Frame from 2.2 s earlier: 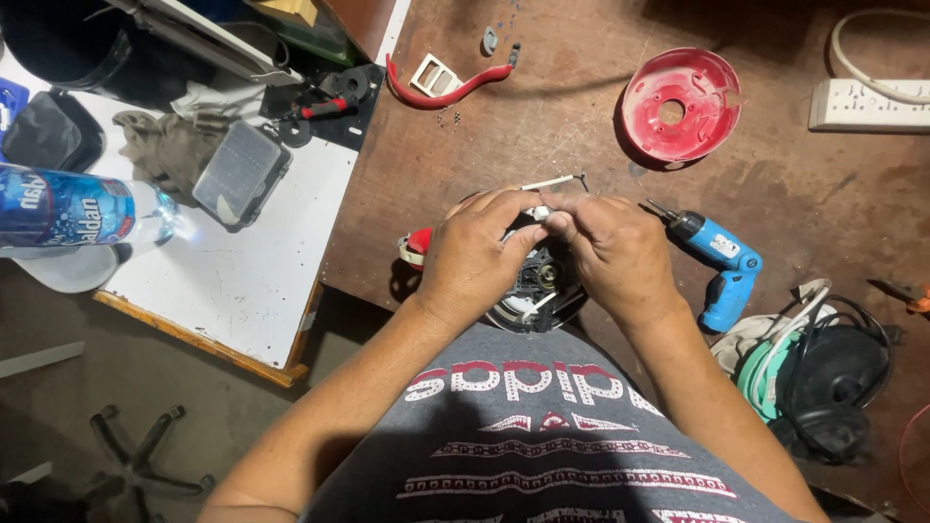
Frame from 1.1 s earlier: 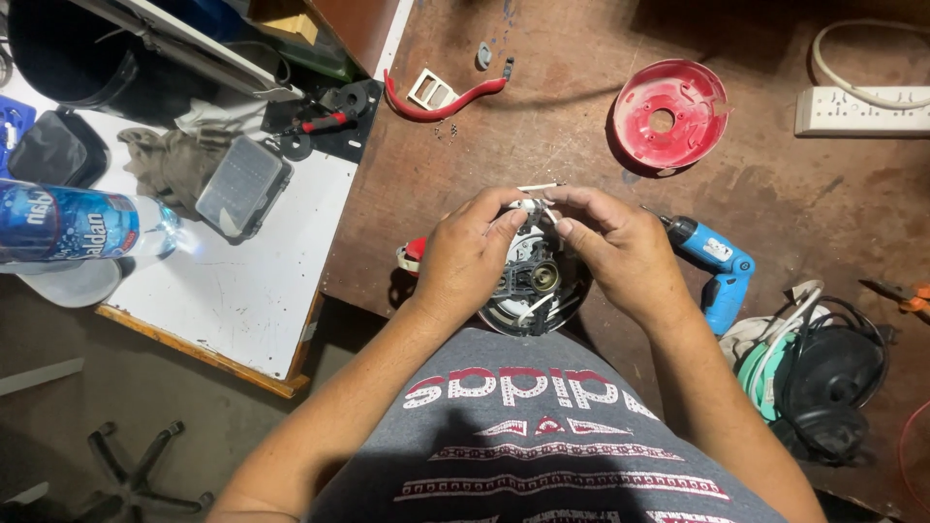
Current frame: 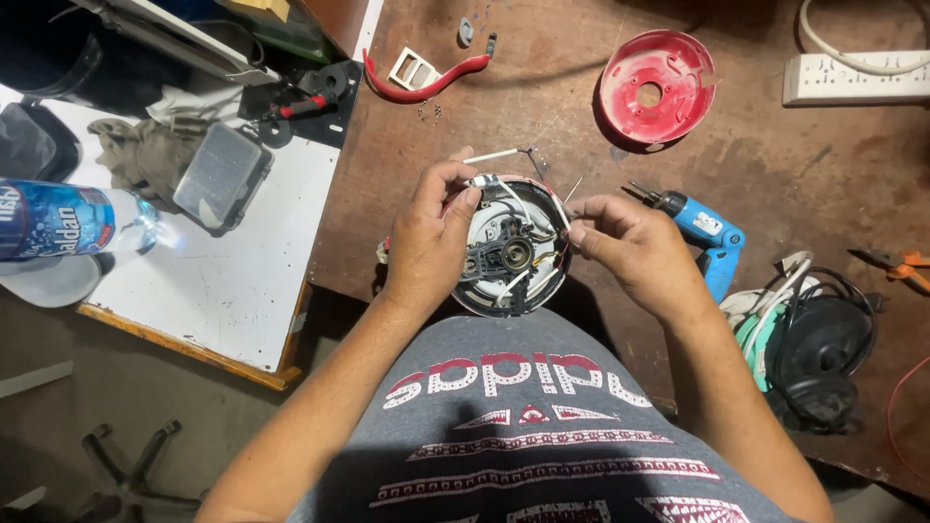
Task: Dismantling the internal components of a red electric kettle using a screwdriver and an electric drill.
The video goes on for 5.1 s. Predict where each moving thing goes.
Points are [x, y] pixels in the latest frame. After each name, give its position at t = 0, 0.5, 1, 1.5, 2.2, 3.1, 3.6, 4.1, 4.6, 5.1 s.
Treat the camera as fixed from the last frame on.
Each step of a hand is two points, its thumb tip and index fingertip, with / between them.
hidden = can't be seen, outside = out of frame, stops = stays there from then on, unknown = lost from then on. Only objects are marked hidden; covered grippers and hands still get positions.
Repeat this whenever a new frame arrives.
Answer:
red electric kettle: [507, 248] [502, 250] [484, 251] [474, 258] [458, 244] [484, 221] [500, 224] [502, 221] [495, 221] [472, 223]
left hand: [473, 190]/[473, 173] [468, 193]/[468, 174] [454, 208]/[422, 156] [447, 220]/[409, 172] [430, 202]/[410, 152] [450, 181]/[439, 131] [464, 188]/[453, 131] [459, 185]/[448, 130] [452, 183]/[440, 130] [427, 191]/[412, 136]
right hand: [569, 235]/[563, 207] [567, 240]/[560, 219] [553, 251]/[552, 224] [556, 250]/[550, 240] [520, 247]/[523, 251] [522, 283]/[519, 274] [538, 288]/[544, 291] [537, 288]/[546, 286] [534, 285]/[543, 289] [505, 283]/[518, 276]

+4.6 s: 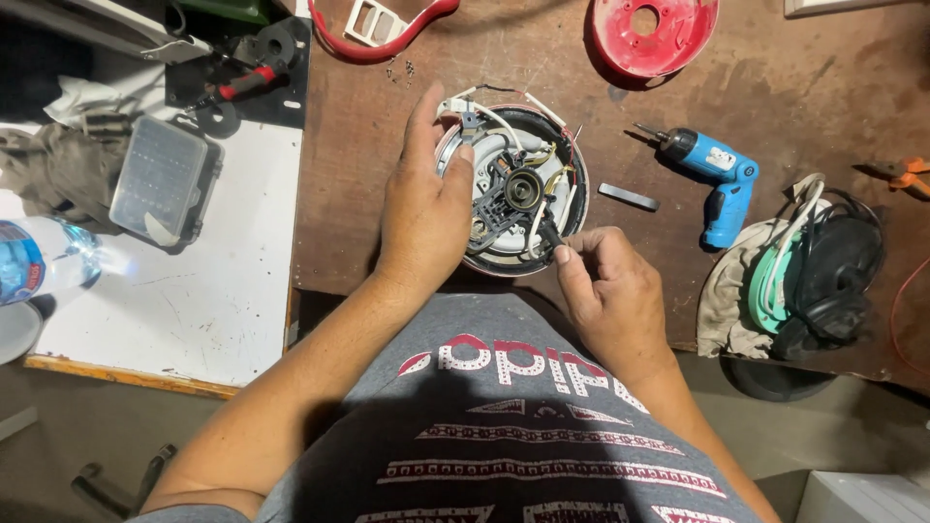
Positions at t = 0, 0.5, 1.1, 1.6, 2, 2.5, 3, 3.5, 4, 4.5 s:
red electric kettle: [514, 189] [490, 195] [474, 202] [465, 204] [447, 211] [439, 217] [455, 217] [472, 207] [487, 198] [494, 217]
left hand: [463, 151]/[438, 88] [434, 165]/[403, 99] [417, 168]/[384, 103] [404, 173]/[372, 112] [377, 186]/[347, 132] [370, 190]/[335, 139] [382, 191]/[346, 140] [406, 186]/[368, 132] [422, 181]/[384, 118] [436, 191]/[409, 124]
right hand: [565, 254]/[573, 256] [534, 257]/[548, 247] [512, 269]/[531, 260] [504, 269]/[524, 265] [491, 272]/[501, 266] [474, 280]/[490, 270] [497, 279]/[508, 271] [521, 274]/[538, 265] [546, 246]/[558, 243] [547, 279]/[560, 273]

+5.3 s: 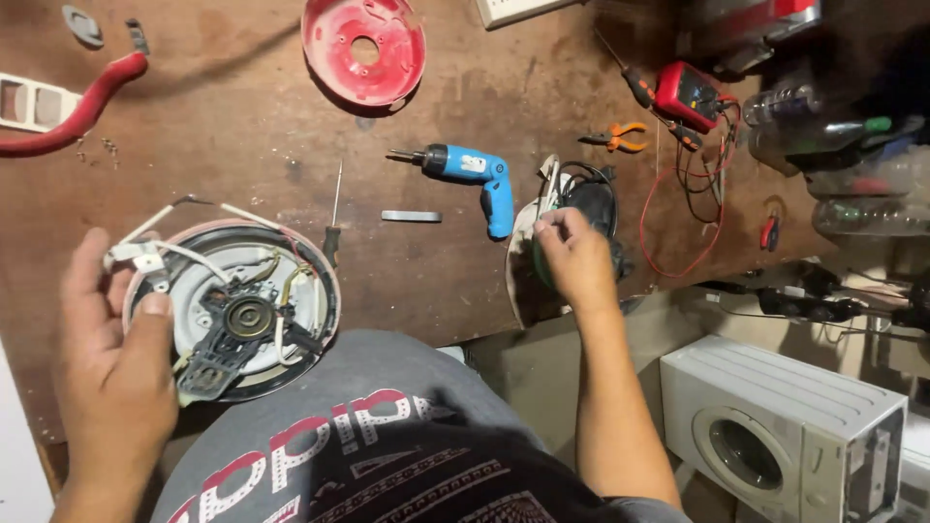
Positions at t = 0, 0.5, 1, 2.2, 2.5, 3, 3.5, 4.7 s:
red electric kettle: [232, 311] hidden hidden [172, 361] [179, 348] [155, 361] [219, 340] [251, 317]
red and black screwdriver: hidden hidden hidden outside outside outside [309, 310] [321, 329]
right hand: [543, 226]/[543, 228] [653, 171]/[647, 171] [613, 147]/[611, 147] outside outside outside [350, 285]/[352, 246] [373, 306]/[358, 294]

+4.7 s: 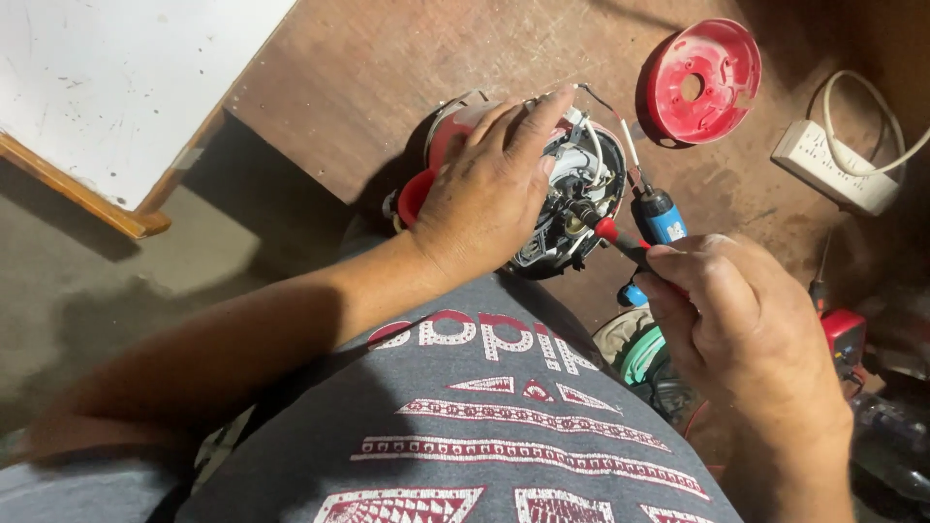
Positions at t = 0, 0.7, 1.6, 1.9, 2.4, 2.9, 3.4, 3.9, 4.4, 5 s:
red electric kettle: [530, 189] [541, 172] [539, 173] [531, 187] [540, 195] [534, 195] stops
red and black screwdriver: [647, 259] [659, 200] [677, 192] [676, 259] [694, 280] [682, 276] [672, 266] [669, 258] [676, 252] [664, 248]
thin metal screwdriver bit: hidden hidden hidden hidden [618, 241] [619, 233] [616, 231] [612, 226] [621, 221] [615, 219]
left hand: [546, 162]/[570, 87] [535, 138]/[555, 62] [539, 145]/[552, 62] [565, 174]/[590, 88] [616, 209]/[649, 153] [610, 194]/[640, 139] [603, 189]/[641, 140] [597, 181]/[635, 126] stops
right hand: [647, 276]/[666, 259] [857, 230]/[711, 185] [765, 173]/[702, 173] [687, 262]/[679, 306] [696, 273]/[729, 330] [674, 278]/[695, 296] [658, 267]/[683, 251] [658, 251]/[650, 272] [658, 247]/[681, 276] [645, 248]/[690, 257]

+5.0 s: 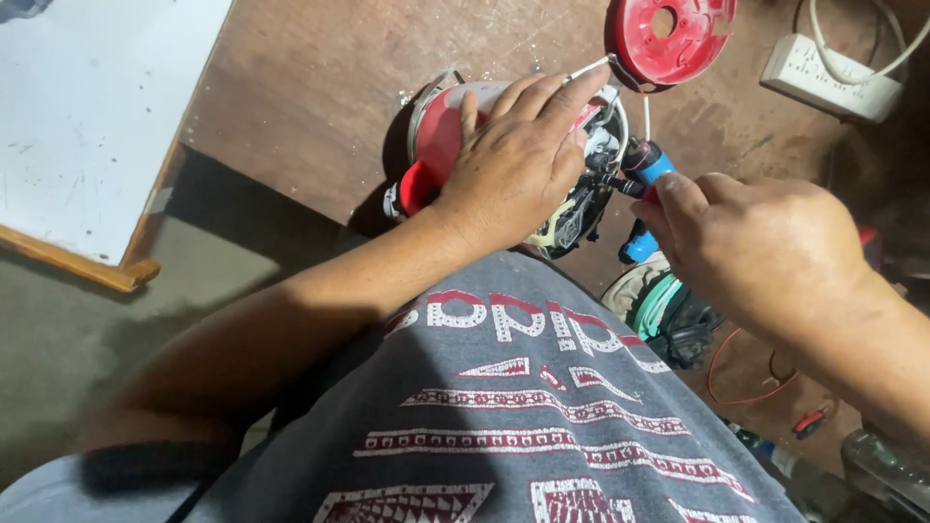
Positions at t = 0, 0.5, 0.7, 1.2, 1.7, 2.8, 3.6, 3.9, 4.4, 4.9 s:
red electric kettle: [511, 163] [508, 159] [506, 159] [513, 164] [520, 175] [456, 121] [505, 105] [485, 100] stops
red and black screwdriver: [660, 202] [655, 201] [642, 186] [687, 218] [619, 241] [554, 210] [568, 245] [518, 241] [288, 154] [155, 27]
left hand: [573, 141]/[604, 74] [566, 140]/[597, 71] [559, 130]/[589, 56] [556, 137]/[587, 65] [535, 148]/[563, 79] [552, 159]/[597, 100] [494, 214]/[451, 212] [283, 118]/[309, 115] [85, 67]/[113, 25] outside
right hand: [640, 206]/[688, 206] [637, 204]/[644, 238] [656, 202]/[665, 176] [666, 233]/[677, 201] [599, 253]/[592, 226] [532, 221]/[533, 197] [556, 253]/[543, 233] [510, 246]/[501, 239] [253, 167]/[257, 175] outside

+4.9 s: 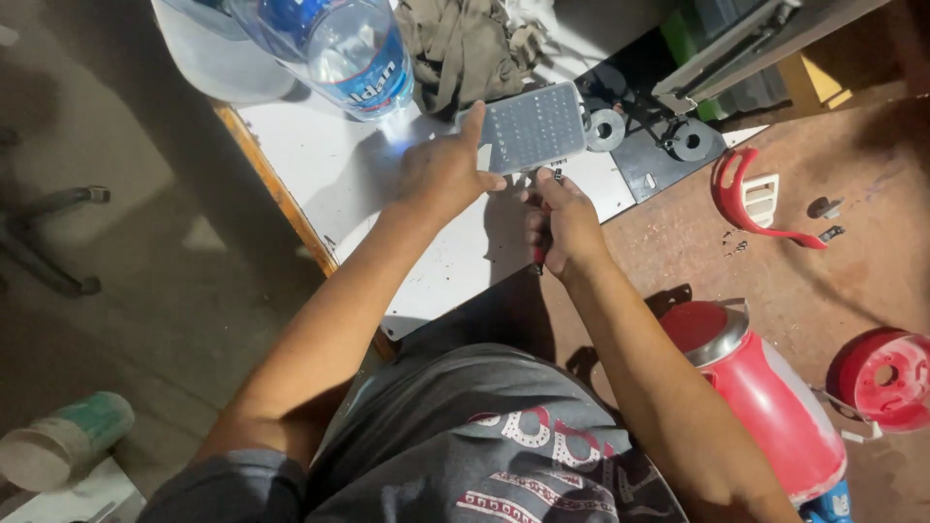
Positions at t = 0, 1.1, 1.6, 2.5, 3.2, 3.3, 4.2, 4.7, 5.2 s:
red and black screwdriver: [543, 232] hidden hidden [572, 268] [585, 296] [585, 297] [598, 309] [632, 363] [702, 465]
screwdriver bit case with clear lid: [529, 131] [525, 143] [525, 143] [527, 147] [538, 144] [536, 145] [549, 142] [529, 151] [529, 151]
thin metal screwdriver bit: hidden hidden hidden [536, 262] [548, 290] [549, 291] [561, 298] hidden hidden
short metal screwdriver bit: hidden hidden hidden hidden hidden hidden hidden [613, 314] [703, 416]
left hand: [503, 177]/[476, 110] [459, 146]/[445, 115] [475, 206]/[473, 153] [492, 196]/[501, 196] [494, 183]/[494, 185] [497, 177]/[494, 182] [531, 187]/[514, 181] [612, 324]/[612, 315] [733, 436]/[715, 425]
right hand: [541, 172]/[532, 177] [530, 190]/[530, 191] [528, 186]/[535, 186] [546, 262]/[546, 267] [561, 294]/[563, 296] [561, 298]/[564, 299] [572, 301]/[578, 316] [620, 360]/[607, 354] [693, 478]/[682, 436]

